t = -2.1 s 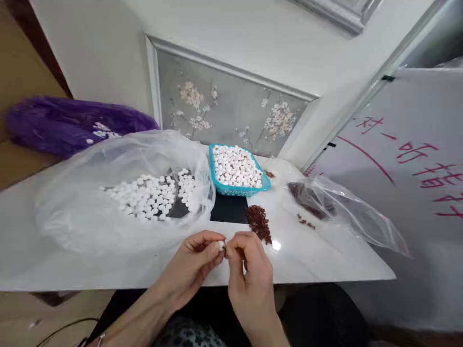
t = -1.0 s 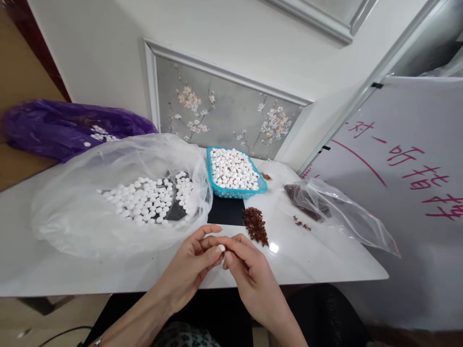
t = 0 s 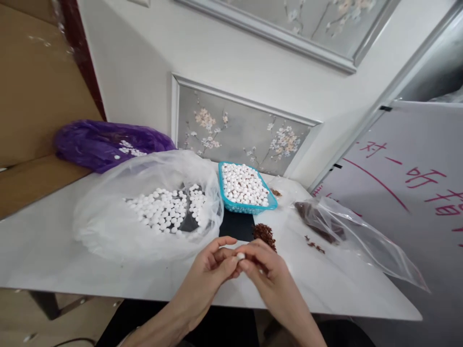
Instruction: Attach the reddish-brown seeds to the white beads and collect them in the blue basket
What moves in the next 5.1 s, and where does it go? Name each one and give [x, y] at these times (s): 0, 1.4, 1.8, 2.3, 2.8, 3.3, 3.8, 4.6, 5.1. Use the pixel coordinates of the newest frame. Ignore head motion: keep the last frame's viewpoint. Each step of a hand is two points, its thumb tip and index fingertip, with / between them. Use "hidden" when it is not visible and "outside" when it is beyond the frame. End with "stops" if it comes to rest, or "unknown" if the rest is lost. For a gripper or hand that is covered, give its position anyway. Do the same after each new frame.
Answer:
white bead: hidden [232, 248] [234, 250] [230, 254] [231, 256] [233, 260] [236, 261] [256, 221] hidden
left hand: [238, 257]/[238, 245] [234, 252]/[232, 242] [233, 251]/[236, 247] [230, 245]/[233, 258] [231, 247]/[232, 262] [233, 253]/[231, 269] [236, 254]/[232, 251] [218, 236]/[223, 227] [182, 229]/[191, 230]
right hand: [244, 260]/[234, 256] [281, 257]/[278, 261] [285, 255]/[281, 260] [243, 257]/[241, 266] [241, 259]/[239, 268] [239, 260]/[239, 270] [240, 264]/[228, 261] [256, 224]/[256, 225] [276, 199]/[270, 192]

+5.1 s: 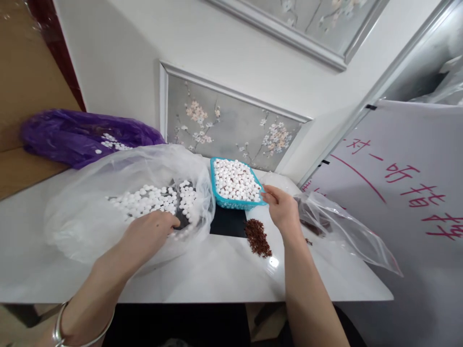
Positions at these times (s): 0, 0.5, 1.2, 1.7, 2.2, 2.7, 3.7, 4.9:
white bead: hidden hidden [225, 252] [225, 255] [227, 255] [225, 257] [226, 260] [232, 265]
right hand: [267, 195]/[261, 189] [279, 249]/[274, 251] [273, 254]/[269, 258] [271, 257]/[268, 260] [252, 266]/[248, 268] [238, 265]/[235, 274] [234, 261]/[227, 256] [235, 270]/[225, 269]

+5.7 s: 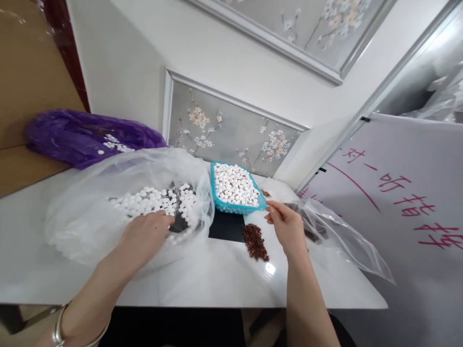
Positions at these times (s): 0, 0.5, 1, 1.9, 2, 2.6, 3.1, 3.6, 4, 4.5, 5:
white bead: hidden [200, 221] [220, 253] [215, 255] [215, 256] [216, 259] [214, 262] [213, 263] [214, 264] [215, 265] [219, 264]
reddish-brown seed: hidden hidden hidden [235, 270] [230, 271] [229, 271] [220, 268] [219, 266] hidden hidden hidden
right hand: [270, 208]/[264, 204] [277, 255]/[271, 256] [276, 252]/[270, 253] [239, 269]/[235, 268] [232, 271]/[230, 272] [231, 271]/[229, 271] [226, 266]/[223, 274] [226, 266]/[224, 275] [225, 267]/[222, 276] [223, 264]/[223, 274] [226, 268]/[214, 262]

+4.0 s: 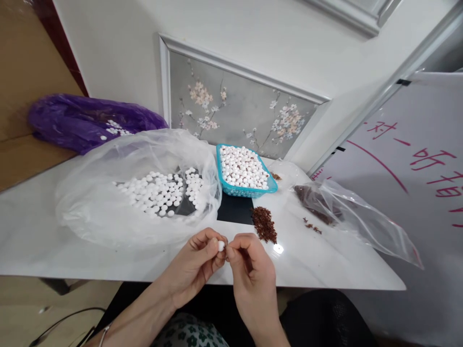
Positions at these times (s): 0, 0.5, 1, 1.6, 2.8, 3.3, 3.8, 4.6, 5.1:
white bead: hidden hidden hidden hidden hidden [218, 227] [230, 241] stops
left hand: [220, 240]/[221, 245] [222, 242]/[222, 244] [226, 238]/[228, 229] [233, 245]/[231, 238] [174, 210]/[179, 212] [223, 230]/[221, 222] [230, 242]/[234, 238] [226, 236]/[225, 246] [228, 240]/[226, 248]
right hand: [232, 249]/[230, 258] [230, 246]/[231, 255] [233, 249]/[221, 244] [235, 248]/[226, 255] [285, 218]/[278, 219] [279, 238]/[275, 241] [272, 239]/[272, 234] [238, 243]/[236, 252] [238, 245]/[237, 258]

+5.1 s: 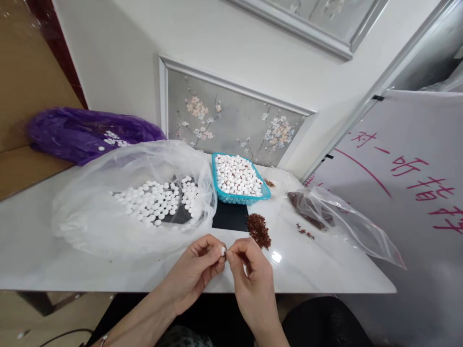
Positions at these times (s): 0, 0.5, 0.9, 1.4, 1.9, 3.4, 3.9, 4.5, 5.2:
white bead: [223, 251] [225, 252] [226, 253] [230, 257] [227, 254] hidden hidden hidden hidden
white bead: hidden hidden hidden hidden hidden hidden [229, 254] [220, 249] [220, 250]
left hand: [223, 247]/[221, 255] [225, 249]/[223, 254] [228, 251]/[224, 242] [231, 256]/[225, 245] [227, 251]/[225, 246] unknown
right hand: [233, 252]/[232, 265] [230, 250]/[230, 258] [232, 258]/[218, 250] [232, 263]/[218, 258] [232, 263]/[219, 253] [270, 246]/[265, 249] [259, 253]/[257, 251] [239, 254]/[235, 260] [228, 252]/[227, 263]

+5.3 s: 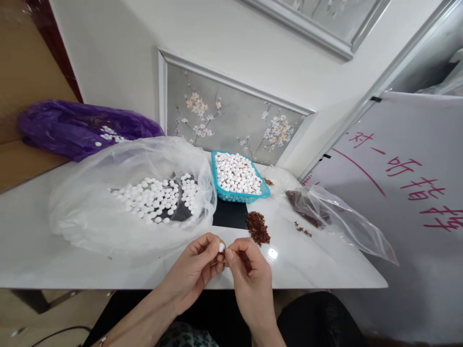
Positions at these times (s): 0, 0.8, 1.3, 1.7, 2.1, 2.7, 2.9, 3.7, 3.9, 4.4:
white bead: [221, 247] [220, 246] [225, 251] [224, 253] [225, 255] [228, 256] [229, 256] [231, 239] [251, 191] hidden
left hand: [221, 241]/[219, 254] [221, 241]/[218, 256] [224, 245]/[219, 246] [225, 248]/[219, 248] [227, 249]/[220, 249] [229, 251]/[223, 251] [230, 253]/[225, 252] [224, 248]/[227, 246] [217, 244]/[221, 238] unknown
right hand: [230, 249]/[229, 261] [226, 246]/[224, 244] [226, 255]/[213, 253] [226, 258]/[213, 258] [226, 259]/[214, 255] [228, 260]/[217, 255] [229, 260]/[218, 255] [236, 238]/[229, 237] [251, 195]/[250, 193] [263, 213]/[257, 211]

